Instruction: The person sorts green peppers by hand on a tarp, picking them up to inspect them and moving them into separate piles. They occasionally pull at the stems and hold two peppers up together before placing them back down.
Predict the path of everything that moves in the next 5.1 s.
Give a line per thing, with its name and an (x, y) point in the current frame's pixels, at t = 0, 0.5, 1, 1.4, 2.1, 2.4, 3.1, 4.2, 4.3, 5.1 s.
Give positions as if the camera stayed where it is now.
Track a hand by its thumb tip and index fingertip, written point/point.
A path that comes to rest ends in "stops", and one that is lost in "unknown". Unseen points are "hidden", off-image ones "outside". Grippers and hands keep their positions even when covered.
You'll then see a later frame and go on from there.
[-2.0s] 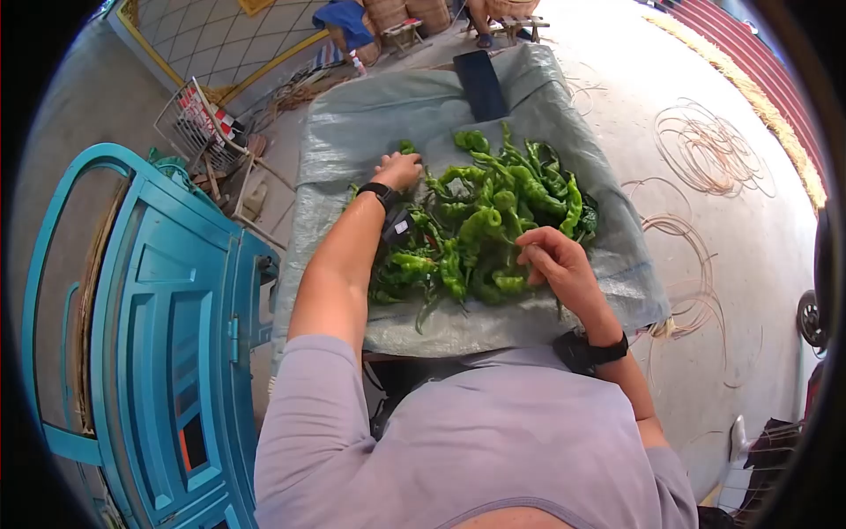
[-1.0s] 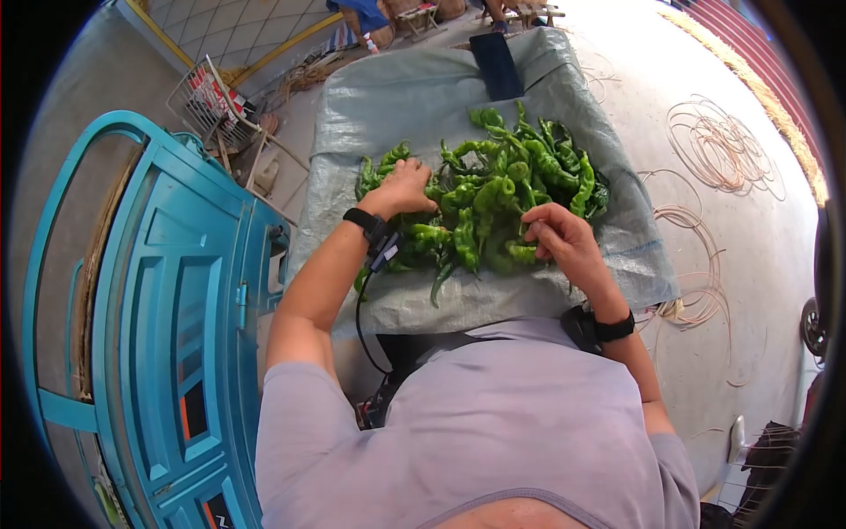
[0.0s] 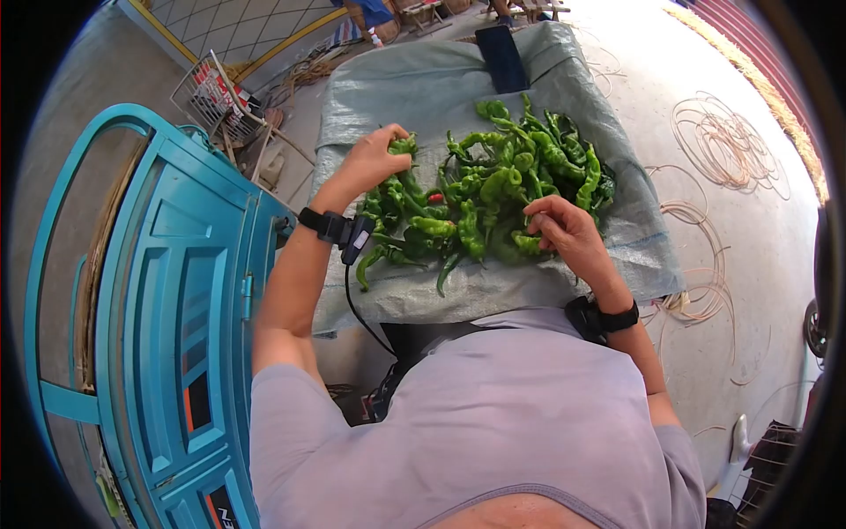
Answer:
long curly green pepper: (404, 153) (420, 120) (445, 121) (443, 124) (439, 129) stops
left hand: (407, 160)/(404, 140) (424, 97)/(412, 80) (449, 99)/(440, 84) (470, 128)/(465, 90) (466, 159)/(448, 110) (436, 235)/(450, 207) (454, 193)/(474, 162) (438, 244)/(438, 216) (432, 242)/(437, 215) (448, 176)/(447, 143)
right hand: (540, 218)/(528, 214) (539, 218)/(527, 215) (538, 220)/(526, 216) (536, 219)/(524, 216) (537, 222)/(525, 218) (534, 220)/(524, 216) (535, 223)/(525, 218) (538, 221)/(526, 217) (538, 217)/(528, 214) (458, 222)/(452, 182)

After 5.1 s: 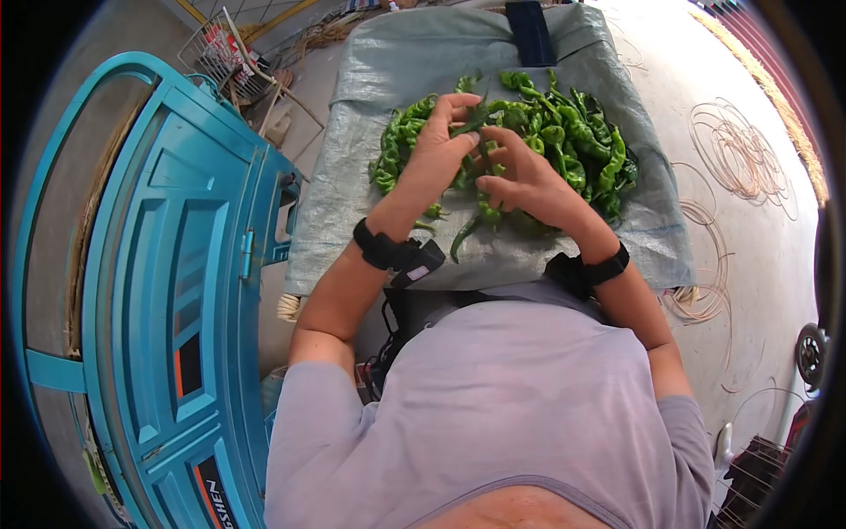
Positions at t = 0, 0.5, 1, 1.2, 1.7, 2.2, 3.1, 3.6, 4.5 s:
straight dark green pepper: (473, 120) (521, 121) (532, 102) (524, 115) hidden hidden hidden hidden hidden
slender green pepper: (461, 237) (461, 237) (461, 237) (463, 222) (469, 184) (484, 190) (488, 190) hidden hidden
left hand: (477, 136)/(478, 103) (470, 155)/(468, 132) (473, 220)/(468, 182) (462, 234)/(461, 196) (447, 184)/(451, 179) (444, 174)/(444, 159) (439, 161)/(437, 151) (427, 157)/(434, 145) (441, 135)/(436, 122)
right hand: (484, 184)/(480, 143) (530, 153)/(528, 136) (538, 144)/(537, 117) (536, 149)/(536, 121) (537, 152)/(528, 139) (540, 159)/(531, 148) (531, 182)/(522, 166) stops

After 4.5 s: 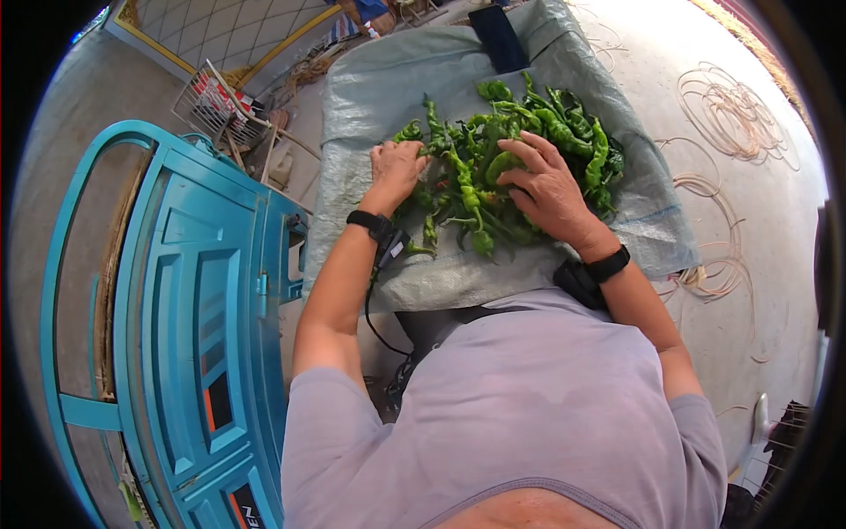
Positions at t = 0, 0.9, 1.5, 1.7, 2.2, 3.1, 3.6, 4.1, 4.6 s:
large wrinkled green pepper: hidden hidden hidden hidden (410, 185) (405, 167) (434, 151) (434, 176) (432, 182)
left hand: (427, 159)/(421, 147) (415, 143)/(410, 118) (410, 136)/(397, 124) (422, 127)/(417, 113) (406, 166)/(390, 152) (407, 149)/(382, 135) (431, 133)/(420, 127) (420, 149)/(415, 135) (415, 161)/(411, 136)

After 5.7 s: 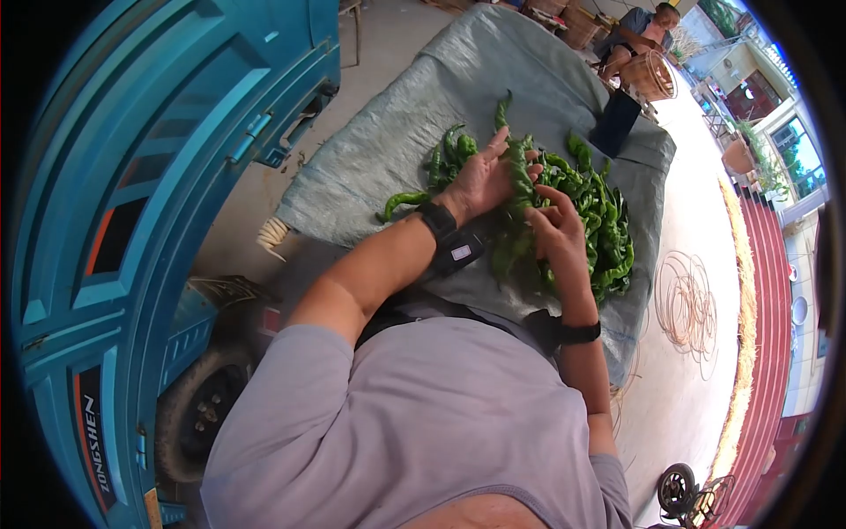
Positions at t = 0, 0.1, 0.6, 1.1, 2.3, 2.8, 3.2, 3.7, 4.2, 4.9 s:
large wrinkled green pepper: (520, 173) (529, 175) (537, 188) hidden hidden hidden hidden hidden hidden hidden
curved bright green pepper: (402, 201) (402, 201) (402, 201) (402, 201) hidden (494, 174) (509, 158) (489, 148) (476, 138) (445, 127)
smooth tapered green pepper: hidden hidden hidden hidden hidden hidden (545, 200) (531, 219) (536, 219) (541, 223)
left hand: (505, 142)/(524, 139) (506, 140)/(526, 143) (523, 162)/(529, 157) (508, 187)/(518, 156) (431, 188)/(458, 160) (503, 207)/(528, 167) (524, 177)/(543, 181) (510, 164)/(525, 152) (494, 156)/(508, 133) (435, 131)/(440, 100)
right hand: (529, 212)/(536, 192) (548, 206)/(550, 188) (554, 211)/(552, 184) (550, 224)/(553, 191) (555, 230)/(556, 201) (549, 228)/(557, 201) (549, 231)/(573, 197) (553, 230)/(555, 223) (565, 226)/(559, 229) (572, 226)/(561, 219)

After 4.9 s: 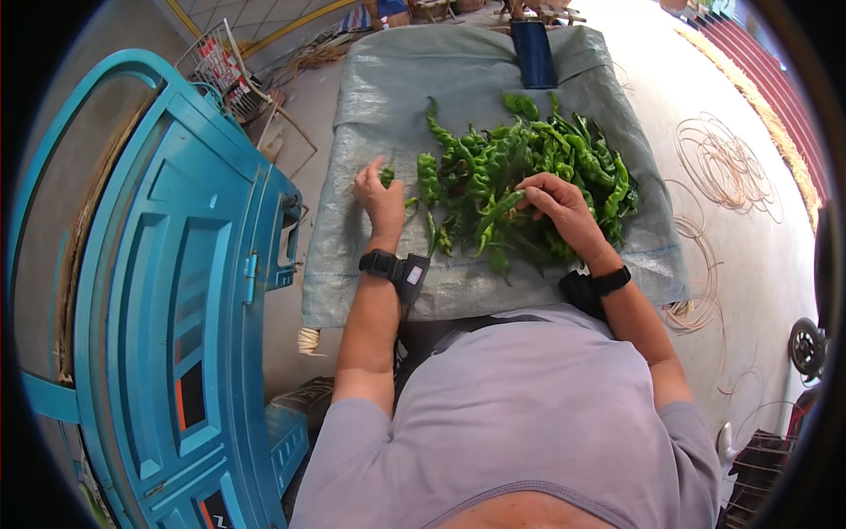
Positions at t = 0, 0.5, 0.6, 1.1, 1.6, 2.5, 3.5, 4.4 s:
long curly green pepper: (440, 131) (440, 131) (440, 131) (440, 131) (440, 131) (440, 131) (440, 131) (405, 162)
smooth tapered green pepper: (504, 205) (497, 195) (482, 193) (426, 161) (397, 173) hidden (388, 182) hidden
plump light green pepper: (427, 177) (427, 177) (427, 177) (427, 177) (427, 177) (423, 170) (446, 228) (446, 228)
left hand: (384, 183)/(369, 156) (438, 188)/(459, 174) (457, 215)/(481, 200) (390, 168)/(396, 162) (393, 178)/(388, 160) (418, 179)/(403, 161) (454, 191)/(452, 175) (397, 166)/(368, 146)
right hand: (530, 190)/(519, 189) (535, 176)/(524, 174) (515, 179)/(511, 177) (514, 197)/(507, 191) (521, 204)/(513, 202) (522, 208)/(513, 206) stops

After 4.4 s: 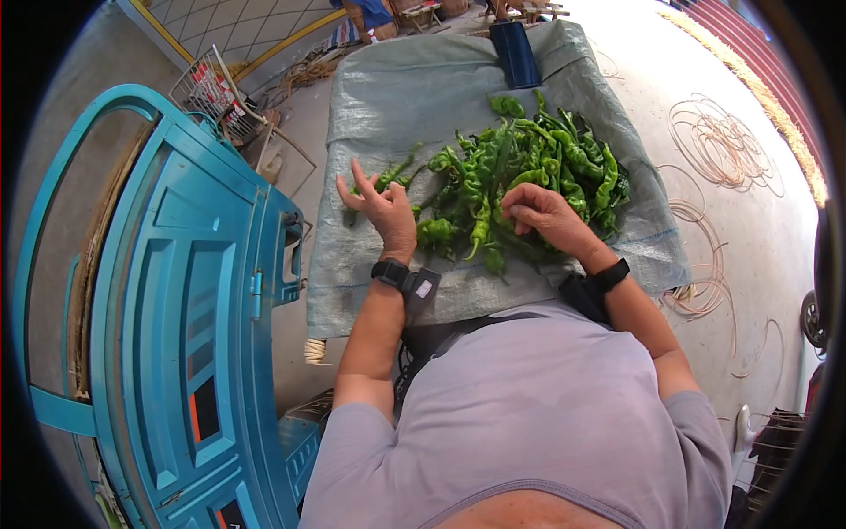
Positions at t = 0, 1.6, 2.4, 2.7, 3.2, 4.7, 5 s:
long curly green pepper: (394, 173) (392, 158) (402, 157) stops
stubby green pepper: (442, 163) (442, 163) (423, 167) (404, 174) (396, 187) hidden hidden
left hand: (387, 178)/(357, 161) (391, 184)/(386, 169) (404, 178)/(406, 169) (387, 180)/(386, 170) (445, 195)/(442, 178) (408, 178)/(412, 168) (416, 176)/(398, 153)

